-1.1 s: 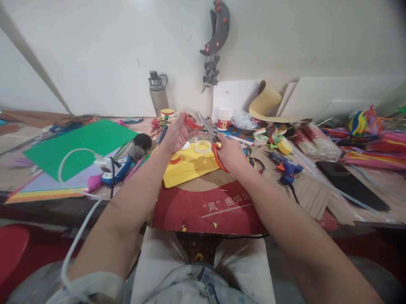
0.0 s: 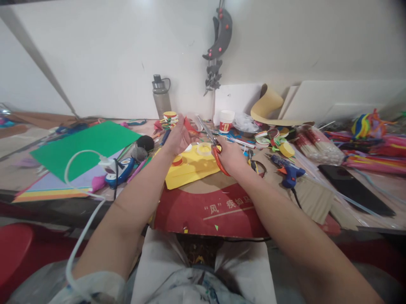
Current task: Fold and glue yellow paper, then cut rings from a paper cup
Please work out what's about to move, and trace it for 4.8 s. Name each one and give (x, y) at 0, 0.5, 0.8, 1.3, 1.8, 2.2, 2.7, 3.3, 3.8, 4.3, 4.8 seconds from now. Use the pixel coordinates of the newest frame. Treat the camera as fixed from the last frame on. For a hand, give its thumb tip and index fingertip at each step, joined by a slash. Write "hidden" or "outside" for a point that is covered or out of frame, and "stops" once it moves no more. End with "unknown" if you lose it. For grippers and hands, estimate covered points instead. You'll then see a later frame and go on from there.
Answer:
red and white paper cup ring: (190, 126) (198, 124) (206, 130) (215, 139) (199, 123) stops
red-handled scissors: (213, 141) (220, 139) (229, 132) (228, 134) (226, 134) (219, 139) (217, 139) stops
left hand: (181, 107)/(198, 116) (195, 117)/(196, 112) (216, 139)/(205, 121) (208, 123)/(216, 127) (198, 116)/(199, 115) (199, 119)/(195, 109) (203, 119)/(195, 110) (192, 111)/(192, 113) (190, 109)/(194, 115) (188, 109)/(195, 115) (184, 106)/(196, 116)
right hand: (215, 148)/(214, 141) (211, 140)/(213, 141) (219, 126)/(221, 136) (219, 140)/(220, 132) (215, 136)/(220, 129) (211, 142)/(213, 138) stops

